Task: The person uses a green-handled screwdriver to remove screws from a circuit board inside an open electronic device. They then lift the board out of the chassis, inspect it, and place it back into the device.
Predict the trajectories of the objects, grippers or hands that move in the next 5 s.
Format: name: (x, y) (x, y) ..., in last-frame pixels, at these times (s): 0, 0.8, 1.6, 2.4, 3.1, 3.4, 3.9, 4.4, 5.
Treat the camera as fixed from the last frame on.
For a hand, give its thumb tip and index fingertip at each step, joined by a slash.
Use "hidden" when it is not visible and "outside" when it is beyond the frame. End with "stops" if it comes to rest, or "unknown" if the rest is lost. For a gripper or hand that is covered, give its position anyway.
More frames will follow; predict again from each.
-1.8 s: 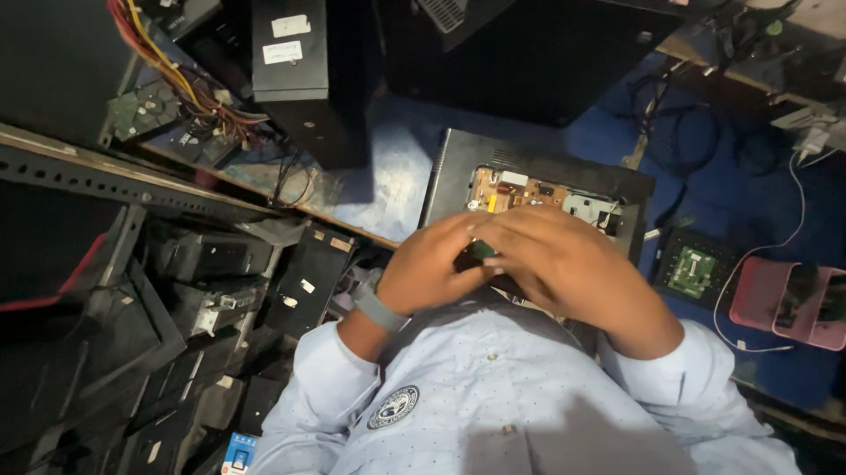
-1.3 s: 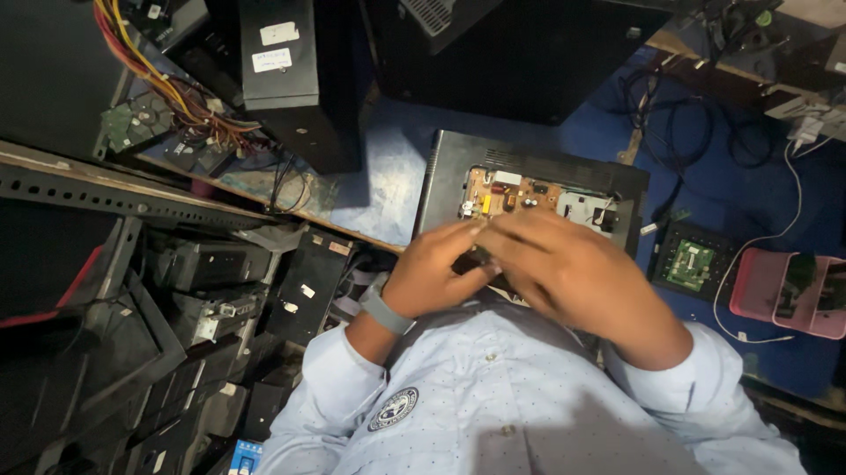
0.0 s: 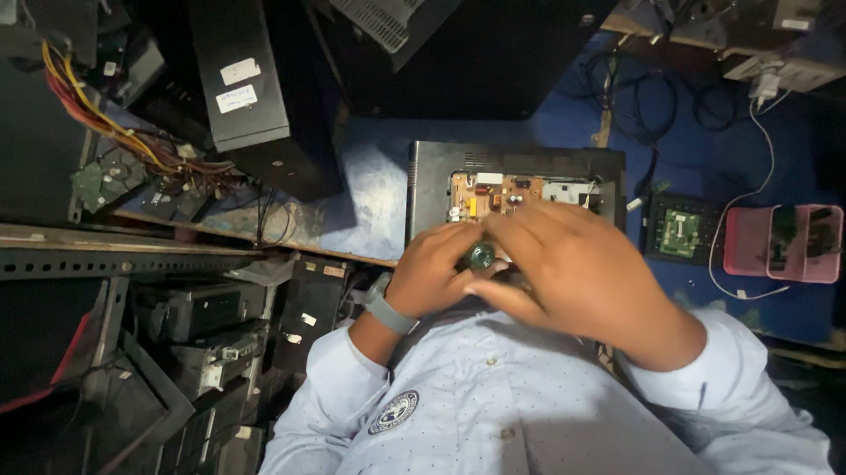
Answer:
green-handled screwdriver: (481, 255) (473, 258) (451, 255) (354, 266) (359, 270) (360, 272) (360, 271) (400, 268) (432, 270)
left hand: (497, 270)/(488, 233) (494, 265)/(494, 237) (477, 262)/(489, 236) (399, 261)/(383, 237) (395, 267)/(382, 249) (396, 269)/(384, 251) (396, 271)/(383, 252) (414, 276)/(414, 262) (438, 275)/(439, 259)
right hand: (480, 287)/(484, 234) (500, 281)/(482, 238) (522, 259)/(519, 216) (482, 269)/(472, 256) (475, 273)/(467, 256) (483, 274)/(460, 262) (477, 270)/(464, 253) (470, 275)/(467, 261) (465, 267)/(472, 263)

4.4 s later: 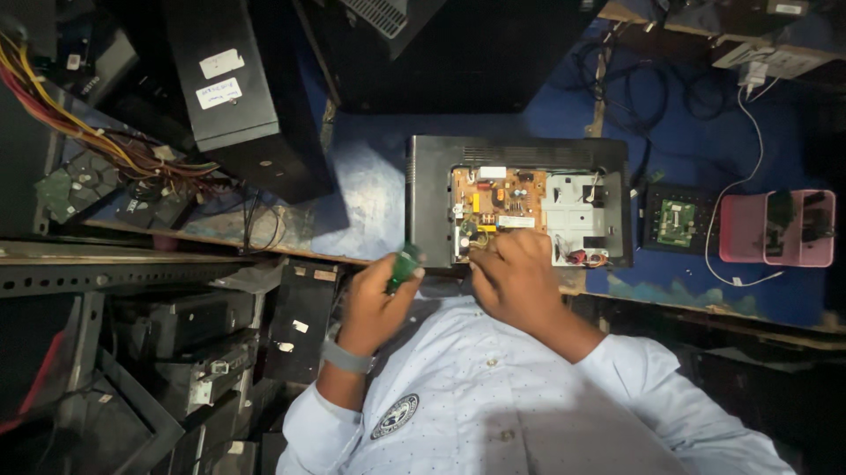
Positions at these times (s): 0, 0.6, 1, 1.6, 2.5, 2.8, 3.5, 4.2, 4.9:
green-handled screwdriver: (403, 268) (436, 267) (439, 267) (441, 265) (438, 265) (439, 264) (480, 250) (491, 249) (475, 241)
left hand: (417, 274)/(417, 261) (442, 272)/(442, 257) (442, 273)/(444, 257) (443, 270)/(443, 255) (442, 271)/(440, 254) (442, 271)/(440, 254) (461, 268)/(463, 230) (462, 263)/(461, 230) (477, 254)/(470, 224)
right hand: (474, 271)/(471, 257) (470, 263)/(476, 259) (470, 268)/(473, 258) (473, 274)/(467, 256) (480, 276)/(473, 257) (478, 277)/(471, 255) (568, 237)/(576, 241) (631, 240)/(639, 235) (722, 301)/(724, 299)

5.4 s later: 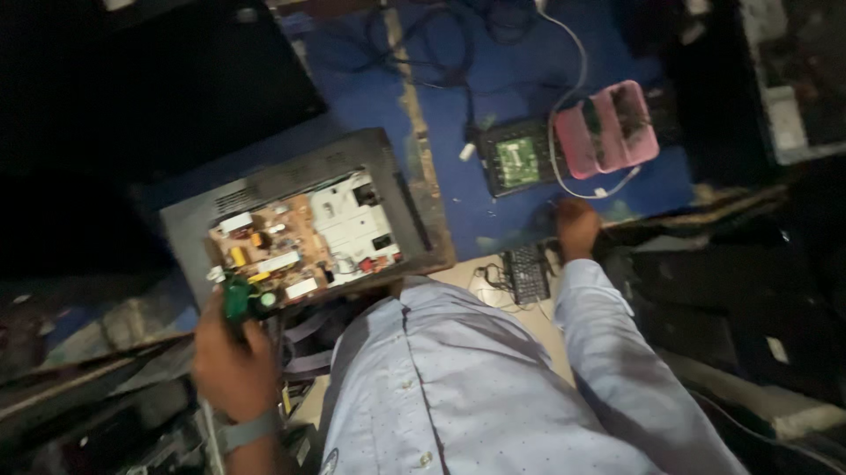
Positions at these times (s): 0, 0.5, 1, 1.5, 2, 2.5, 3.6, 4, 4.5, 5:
green-handled screwdriver: (237, 301) (225, 328) (139, 392) (93, 263) (79, 220) (99, 213) (94, 235) (45, 256) (67, 237) (59, 265)
left hand: (243, 315)/(217, 290) (233, 333)/(209, 310) (155, 399)/(131, 359) (114, 287)/(84, 255) (110, 240)/(104, 209) (129, 233)/(129, 202) (164, 237)/(139, 233) (122, 260)/(112, 240) (137, 233)/(99, 245) (140, 241)/(103, 216)
right hand: (561, 189)/(561, 192) (547, 200)/(548, 196) (494, 190)/(501, 180) (76, 293)/outside (47, 257)/outside (70, 251)/(19, 203) outside/(90, 261) outside/(78, 249) (16, 286)/(50, 243) (30, 308)/outside

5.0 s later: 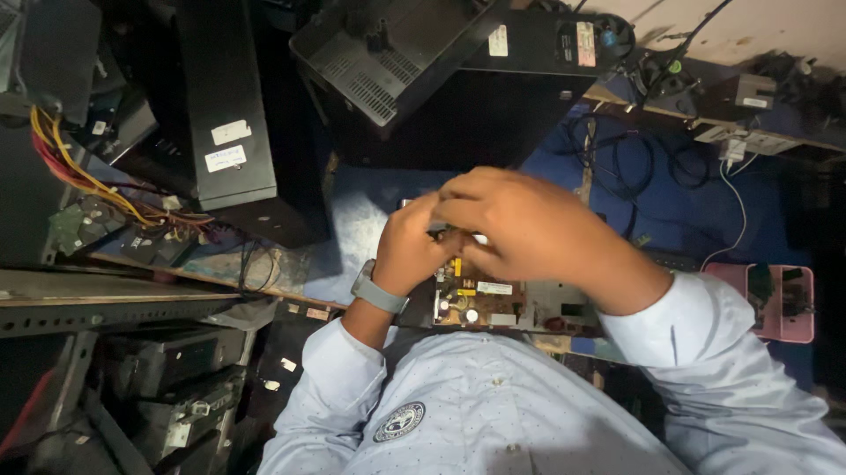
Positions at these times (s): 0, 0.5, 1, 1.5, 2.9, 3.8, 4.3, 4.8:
green-handled screwdriver: (446, 224) (449, 222) (459, 208) (452, 229) (414, 225) (397, 244) (384, 239) (421, 224)
left hand: (469, 228)/(455, 198) (469, 230)/(466, 221) (470, 225)/(461, 212) (473, 232)/(467, 216) (459, 221)/(450, 212) (442, 230)/(435, 220) (400, 245)/(388, 232) (429, 245)/(426, 213)
right hand: (463, 254)/(436, 215) (464, 248)/(451, 207) (461, 229)/(468, 200) (464, 253)/(439, 209) (463, 242)/(460, 213) (460, 234)/(460, 223) (688, 279)/(689, 280) (645, 353)/(650, 349)

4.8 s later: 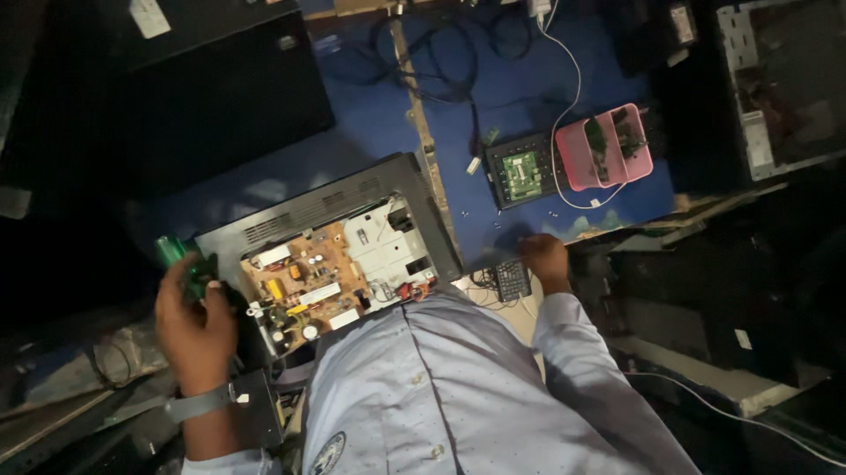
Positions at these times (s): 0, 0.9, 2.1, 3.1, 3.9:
green-handled screwdriver: (186, 269) (188, 281) (174, 254) (167, 252) (167, 253)
left hand: (212, 284)/(185, 254) (217, 286)/(199, 270) (202, 279)/(188, 256) stops
right hand: (513, 244)/(518, 236) (541, 221)/(543, 223) (327, 279)/(333, 258) (332, 265)/(337, 250) (332, 265)/(336, 248)

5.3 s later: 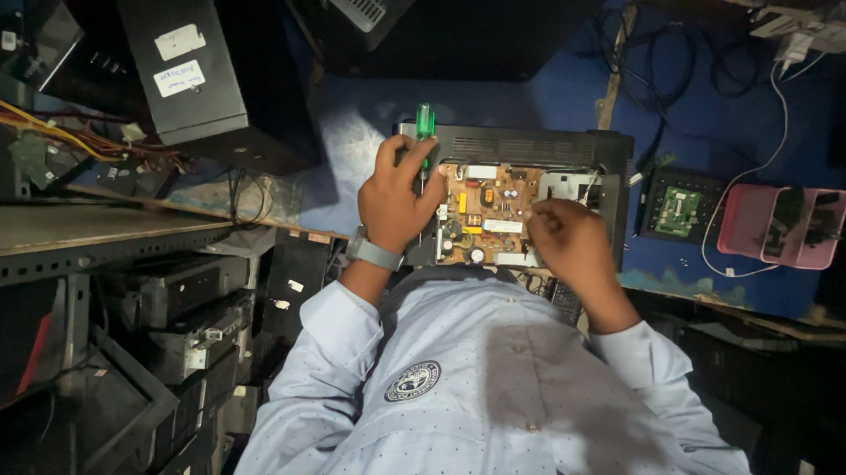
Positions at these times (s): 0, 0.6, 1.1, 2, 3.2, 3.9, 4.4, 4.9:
brown circuit board: (490, 216) (483, 215) (483, 212) (486, 212) (489, 212) (503, 210) stops
right hand: (531, 217)/(539, 208) (481, 242)/(483, 209) (487, 232)/(488, 213) (495, 230)/(493, 208) (493, 235)/(494, 212) (500, 239)/(500, 215) (503, 239)/(505, 217) (508, 240)/(511, 216)

